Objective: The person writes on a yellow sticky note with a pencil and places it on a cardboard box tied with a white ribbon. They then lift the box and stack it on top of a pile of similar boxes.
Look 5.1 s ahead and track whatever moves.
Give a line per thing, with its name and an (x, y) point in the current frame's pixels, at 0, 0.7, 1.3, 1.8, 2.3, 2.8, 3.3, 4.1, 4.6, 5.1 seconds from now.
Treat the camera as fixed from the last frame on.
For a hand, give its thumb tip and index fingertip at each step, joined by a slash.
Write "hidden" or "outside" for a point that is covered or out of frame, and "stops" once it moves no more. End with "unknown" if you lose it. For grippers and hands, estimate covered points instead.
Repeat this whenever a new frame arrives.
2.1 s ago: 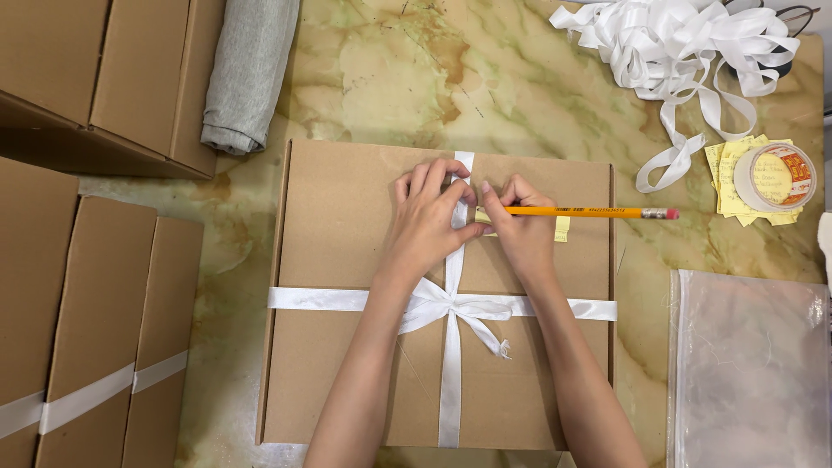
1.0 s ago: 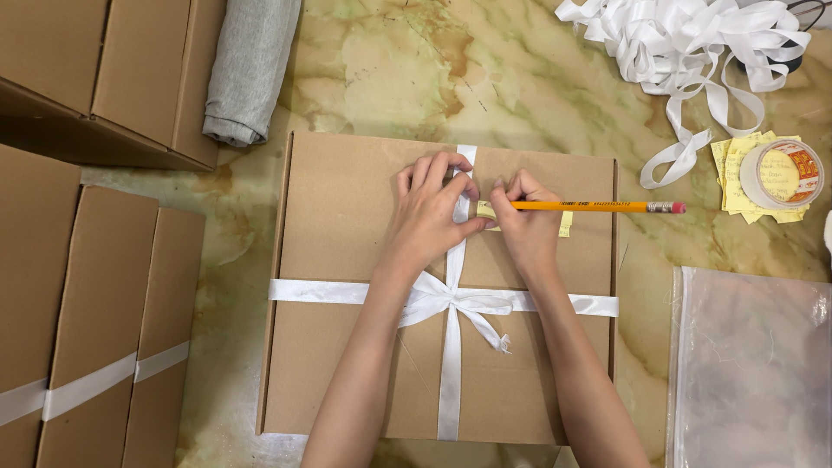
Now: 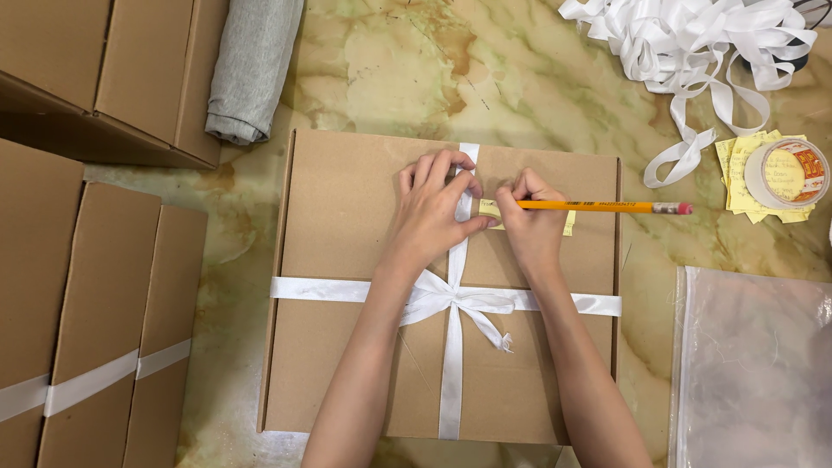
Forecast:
yellow pencil with pink eraser: (594, 207) (596, 207) (619, 211) (618, 209) (617, 209) (617, 209) (615, 207) (607, 214) (594, 199) (619, 216)
right hand: (507, 190)/(517, 208) (510, 193)/(520, 211) (521, 182)/(537, 205) (516, 181)/(533, 206) (517, 181)/(533, 205) (517, 182)/(533, 207) (516, 183)/(532, 208) (518, 182)/(531, 205) (515, 175)/(523, 193) (532, 173)/(546, 197)

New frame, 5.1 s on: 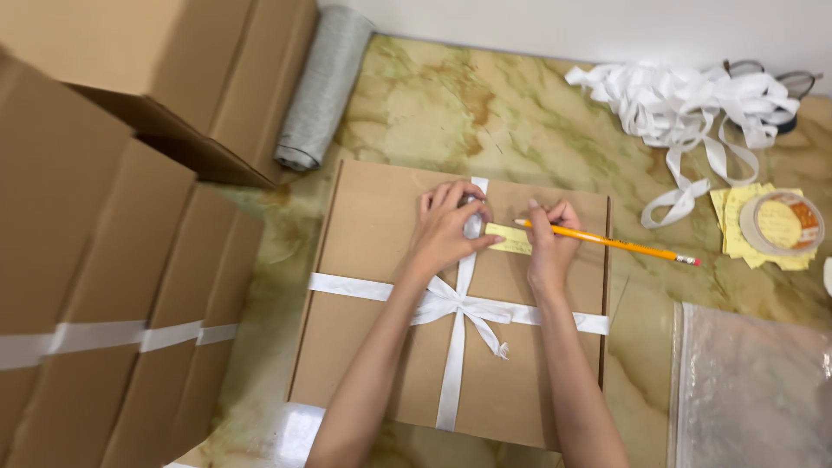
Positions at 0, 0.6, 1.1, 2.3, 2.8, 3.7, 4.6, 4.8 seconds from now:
yellow pencil with pink eraser: (607, 242) (614, 242) (611, 239) (597, 224) (593, 225) (600, 227) (603, 225) (611, 229)
right hand: (533, 203)/(545, 223) (535, 201)/(549, 223) (532, 201)/(547, 222) (519, 207)/(526, 226) (517, 204)/(525, 227) (525, 212)/(532, 229) (529, 218)/(534, 231) (534, 217)/(538, 230)

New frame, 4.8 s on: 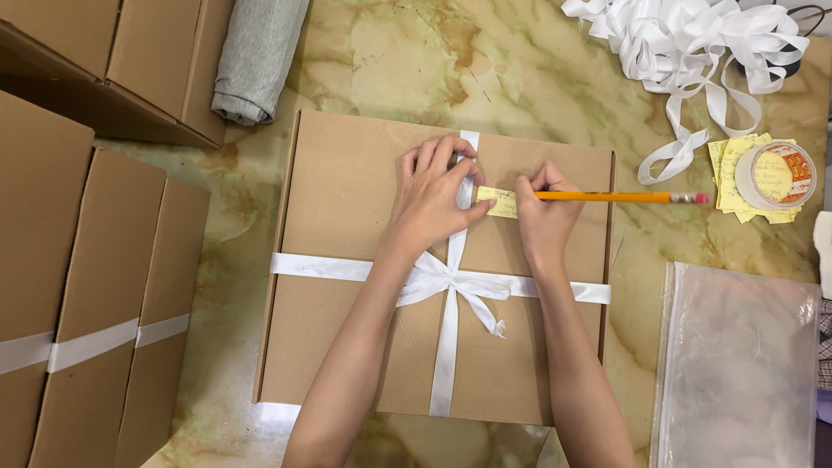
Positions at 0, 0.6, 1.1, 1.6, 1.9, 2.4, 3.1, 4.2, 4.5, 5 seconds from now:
yellow pencil with pink eraser: (612, 198) (613, 195) (622, 208) (621, 211) (622, 208) (643, 204) (632, 210) (649, 214) (650, 216) (655, 217)
right hand: (526, 184)/(531, 200) (529, 185)/(535, 200) (535, 177)/(542, 202) (537, 179)/(543, 205) (536, 185)/(545, 206) (551, 187)/(557, 204) (547, 184)/(552, 205) (559, 184)/(564, 206) (560, 190)/(567, 207) (567, 189)/(572, 208)

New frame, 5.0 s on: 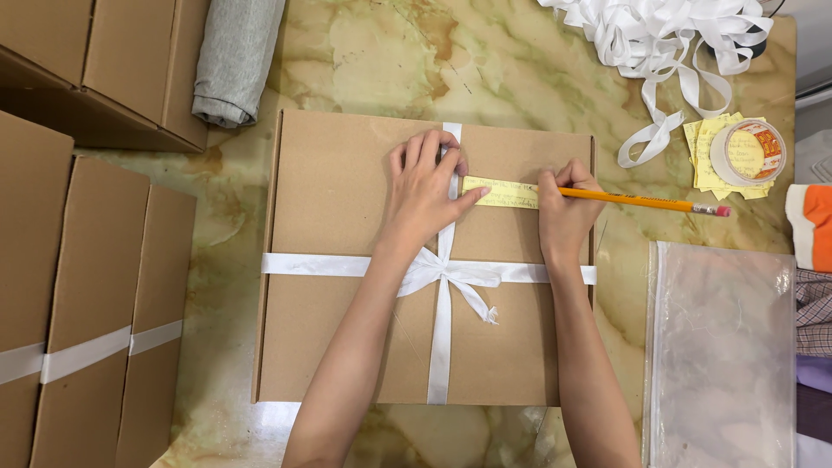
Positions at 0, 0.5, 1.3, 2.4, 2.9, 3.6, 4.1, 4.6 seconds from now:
yellow pencil with pink eraser: (634, 200) (639, 201) (648, 212) (564, 180) (569, 179) (577, 175) (583, 176) (592, 177)
right hand: (549, 178)/(555, 196) (555, 180)/(560, 197) (564, 180)/(570, 197) (487, 173)/(495, 188) (490, 168)/(499, 186) (496, 170)/(505, 182) (495, 165)/(508, 184) (507, 165)/(514, 182)

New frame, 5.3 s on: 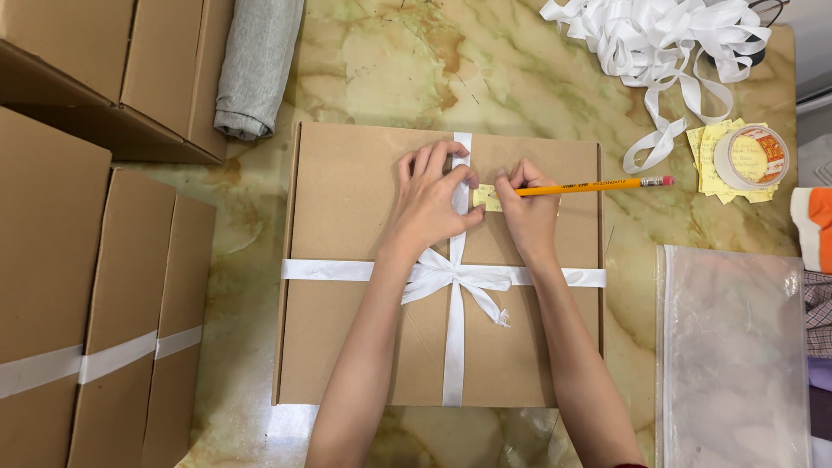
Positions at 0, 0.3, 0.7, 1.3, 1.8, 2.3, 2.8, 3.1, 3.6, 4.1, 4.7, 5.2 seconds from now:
yellow pencil with pink eraser: (585, 187) (585, 186) (581, 189) (590, 192) (589, 195) (597, 198) (602, 190) (616, 194) (607, 198) (613, 199) (616, 200) (638, 214)
right hand: (502, 175)/(513, 196) (500, 174)/(511, 195) (500, 172)/(511, 194) (511, 177)/(520, 195) (514, 183)/(521, 200) (519, 186)/(527, 201) (522, 187)/(530, 201) (526, 179)/(536, 198) (522, 179)/(531, 200) (532, 187)/(539, 203) (536, 190)/(543, 204) (548, 174)/(561, 197)

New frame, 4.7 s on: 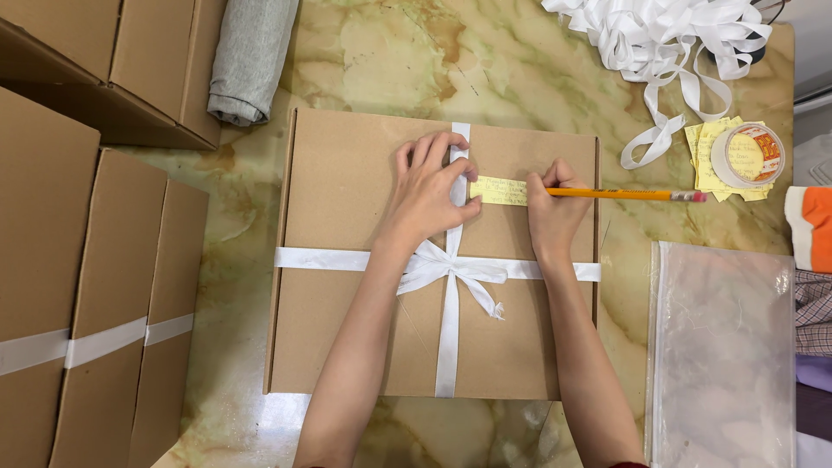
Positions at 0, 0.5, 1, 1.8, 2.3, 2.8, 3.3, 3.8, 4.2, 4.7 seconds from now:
yellow pencil with pink eraser: (618, 194) (639, 207) (643, 217) (624, 210) (624, 210) (624, 210) (624, 210) (624, 210) hidden hidden
yellow sticky note: (514, 192) (520, 190) (576, 237) (623, 325) (625, 317) (662, 326) (720, 432) stops
cardboard box tied with white ribbon: (438, 256) (438, 256) (438, 256) (438, 256) (438, 256) (438, 256) (446, 244) (438, 268) (502, 277) hidden
left hand: (474, 202)/(466, 183) (477, 201)/(465, 183) (483, 195)/(469, 188) (502, 243)/(495, 238) (497, 248)/(511, 233) (554, 294)/(544, 255) (525, 289)/(528, 252) (383, 315)/(371, 288) (283, 336)/(214, 292) unknown
right hand: (537, 182)/(544, 197) (550, 166)/(563, 189) (616, 241)/(612, 257) (575, 249)/(576, 233) (555, 252)/(566, 238) (562, 252)/(599, 214) (587, 265)/(614, 242) (573, 308)/(555, 282) (681, 348)/(641, 301) unknown

